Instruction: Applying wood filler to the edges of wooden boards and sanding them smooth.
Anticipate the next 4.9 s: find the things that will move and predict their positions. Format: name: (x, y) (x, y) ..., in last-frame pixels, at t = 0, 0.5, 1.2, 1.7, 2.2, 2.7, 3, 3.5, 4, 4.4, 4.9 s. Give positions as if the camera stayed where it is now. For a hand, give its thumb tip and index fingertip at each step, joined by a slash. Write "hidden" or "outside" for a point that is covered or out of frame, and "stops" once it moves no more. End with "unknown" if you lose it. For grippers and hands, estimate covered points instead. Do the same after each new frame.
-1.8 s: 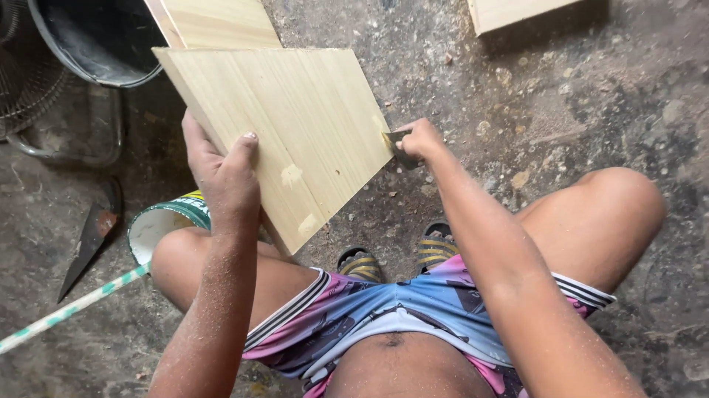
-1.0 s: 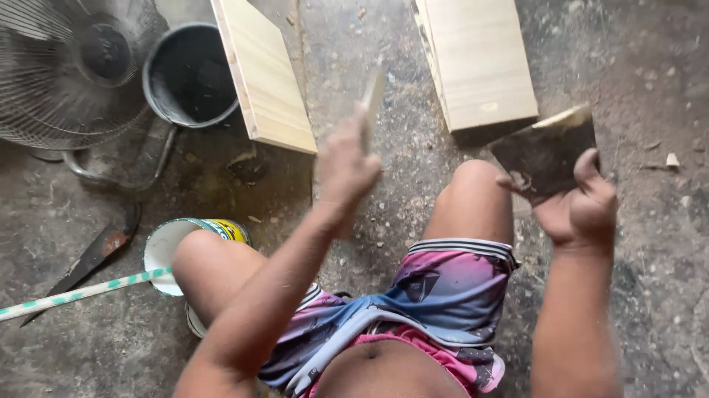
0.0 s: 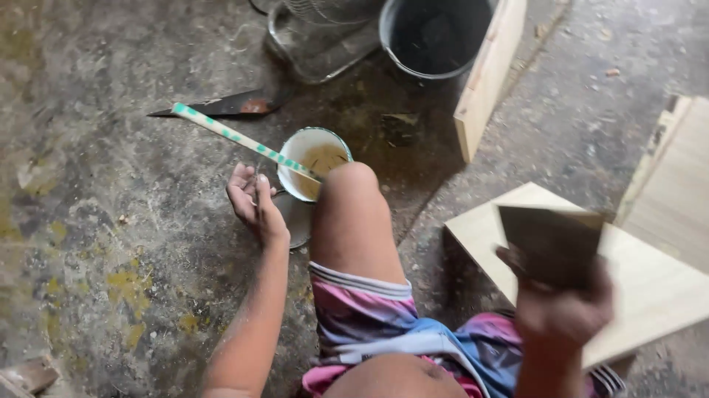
dark metal putty scraper: (551, 245) (387, 103) (387, 111) (385, 111) (389, 111) (389, 109) (390, 99) (378, 129) (362, 121) (365, 111) (361, 118)
wooden stirring stick with green marks: (246, 142) (308, 134) (315, 166) (285, 138) (296, 184) (301, 208) (275, 231) (238, 227) (249, 212) (284, 201) (289, 201)
left hand: (269, 182)/(252, 168) (336, 149)/(330, 149) (322, 154)/(329, 155) (318, 146)/(324, 150) (319, 162)/(327, 160) (308, 174)/(318, 168) (280, 205)/(291, 194) (224, 228)/(232, 214) (229, 218)/(234, 205) (279, 225)/(279, 217) (295, 217)/(300, 210)
right hand: (591, 259)/(573, 228) (389, 113)/(388, 98) (387, 123)/(389, 109) (387, 123)/(387, 108) (390, 122)/(390, 109) (391, 119)/(390, 106) (394, 110)/(391, 95) (393, 105)/(380, 115) (377, 94)/(361, 106) (377, 95)/(362, 91) (371, 97)/(359, 101)

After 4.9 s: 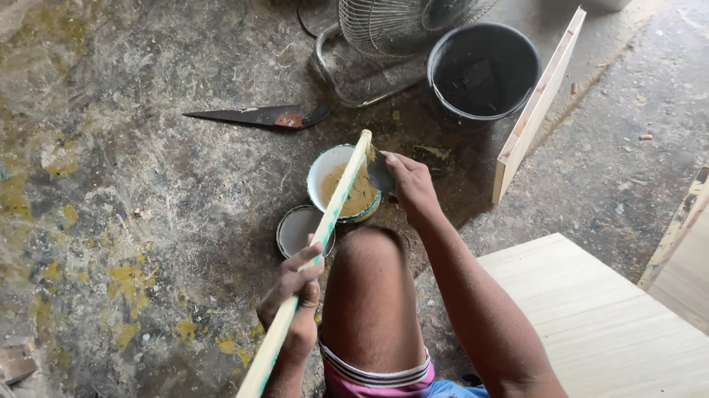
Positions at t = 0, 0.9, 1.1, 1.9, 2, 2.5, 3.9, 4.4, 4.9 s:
light wooden board: (587, 323) (587, 323) (556, 345) (562, 313) (561, 311) (566, 319) (573, 329) stops
dark metal putty scraper: (379, 171) outside outside outside outside outside outside outside outside
wooden stirring stick with green marks: (310, 263) (272, 218) stops
left hand: (313, 279)/(319, 272) outside/(550, 381) outside outside/(593, 364) (550, 397)/(598, 364) (542, 397)/(606, 368) outside/(614, 372) outside/(611, 370) outside/(606, 367)
right hand: (393, 155)/(378, 154) outside outside outside outside outside outside outside outside

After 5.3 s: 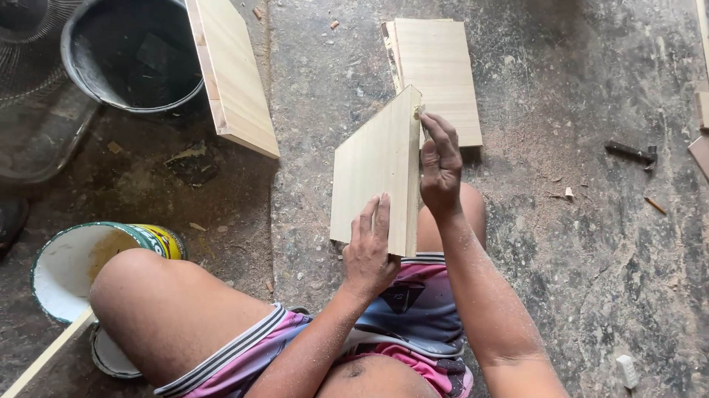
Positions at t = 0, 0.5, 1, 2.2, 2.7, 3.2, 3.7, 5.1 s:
dark metal putty scraper: (422, 119) (431, 130) (437, 110) (430, 189) (420, 181) (437, 198) (438, 155) (470, 265)
left hand: (386, 249)/(386, 194) (388, 250)/(387, 194) (388, 250)/(386, 195) (389, 251)/(378, 198) (392, 250)/(377, 200) (395, 249)/(377, 201) (392, 251)/(377, 204) (392, 248)/(370, 208)
right hand: (432, 142)/(423, 115) (425, 157)/(420, 133) (447, 120)/(438, 113) (423, 210)/(418, 207) (434, 214)/(423, 184) (423, 223)/(417, 197) (434, 177)/(425, 168) (473, 307)/(458, 282)

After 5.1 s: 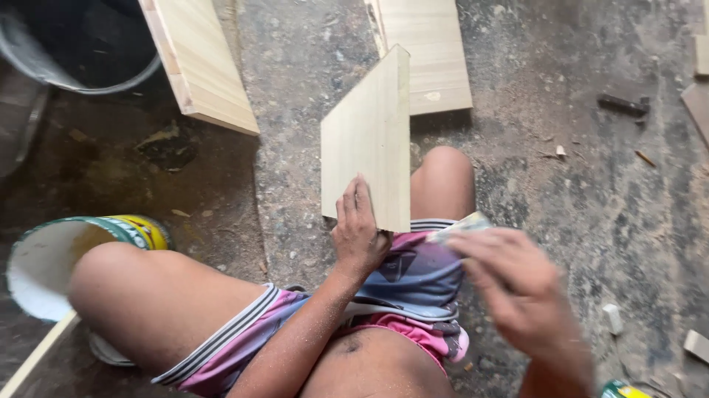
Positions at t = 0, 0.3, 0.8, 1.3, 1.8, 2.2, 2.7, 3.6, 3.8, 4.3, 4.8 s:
light wooden board: (368, 146) (382, 159) (368, 132) (308, 152) (269, 142) (265, 136) (275, 144) (296, 75) (368, 97) (315, 153) (313, 121)
dark metal putty scraper: (459, 230) (520, 227) (565, 222) (361, 173) (270, 140) (267, 163) (267, 140) (379, 114) (394, 113) (365, 102) (409, 76)
left hand: (384, 218)/(359, 179) (380, 236)/(355, 174) (366, 128)/(385, 127) (277, 159)/(265, 139) (232, 132)/(227, 139) (221, 130)/(218, 135) (236, 129)/(232, 137) (304, 277)/(296, 293) (333, 293)/(320, 282) (199, 184)/(299, 116) (279, 170)/(275, 159)
right hand: (462, 272)/(446, 248) (536, 250)/(524, 225) (578, 239)/(568, 219) (378, 189)/(364, 176) (284, 140)/(269, 138) (283, 160)/(268, 163) (277, 137)/(263, 143) (412, 105)/(377, 101) (423, 85)/(388, 84) (387, 89)/(353, 90) (439, 61)/(414, 61)

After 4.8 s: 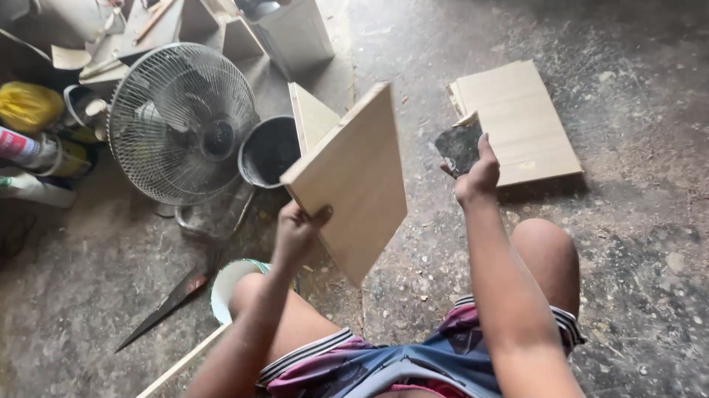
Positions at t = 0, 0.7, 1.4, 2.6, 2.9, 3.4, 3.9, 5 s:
light wooden board: (354, 182) (361, 195) (371, 198) (402, 200) (400, 199) (404, 204) stops
dark metal putty scraper: (460, 146) (370, 187) (376, 193) (403, 130) (417, 137) (416, 126) (409, 146) (407, 131)
left hand: (330, 214)/(328, 207) (361, 240)/(357, 226) (371, 247)/(367, 231) (428, 254)/(401, 216) (430, 253)/(402, 216) (436, 252)/(408, 220) (446, 253)/(409, 217) (441, 250)/(410, 221)
right hand: (482, 131)/(467, 134) (384, 195)/(372, 188) (391, 193)/(377, 194) (410, 148)/(402, 128) (415, 154)/(408, 138) (424, 127)/(429, 124) (412, 142)/(421, 143) (409, 126)/(417, 129)

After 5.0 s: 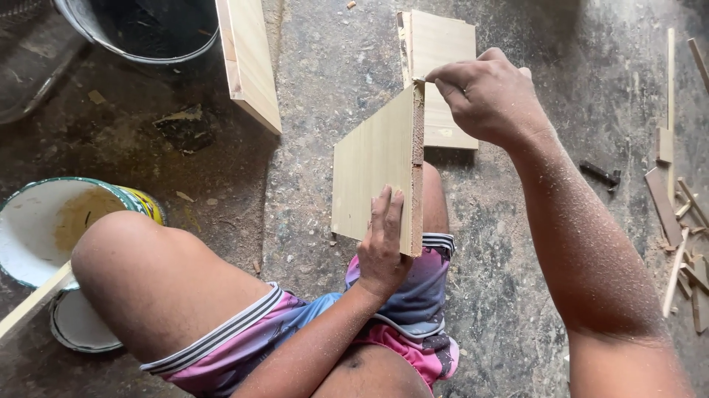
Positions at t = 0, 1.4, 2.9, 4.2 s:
dark metal putty scraper: (427, 81) (417, 82) (423, 97) (418, 111)
left hand: (415, 229)/(396, 195) (400, 228)/(393, 186) (422, 232)/(399, 194) (409, 228)/(394, 187)
right hand: (442, 77)/(434, 82) (418, 119)/(411, 87) (442, 96)/(434, 98) (421, 143)/(411, 115)

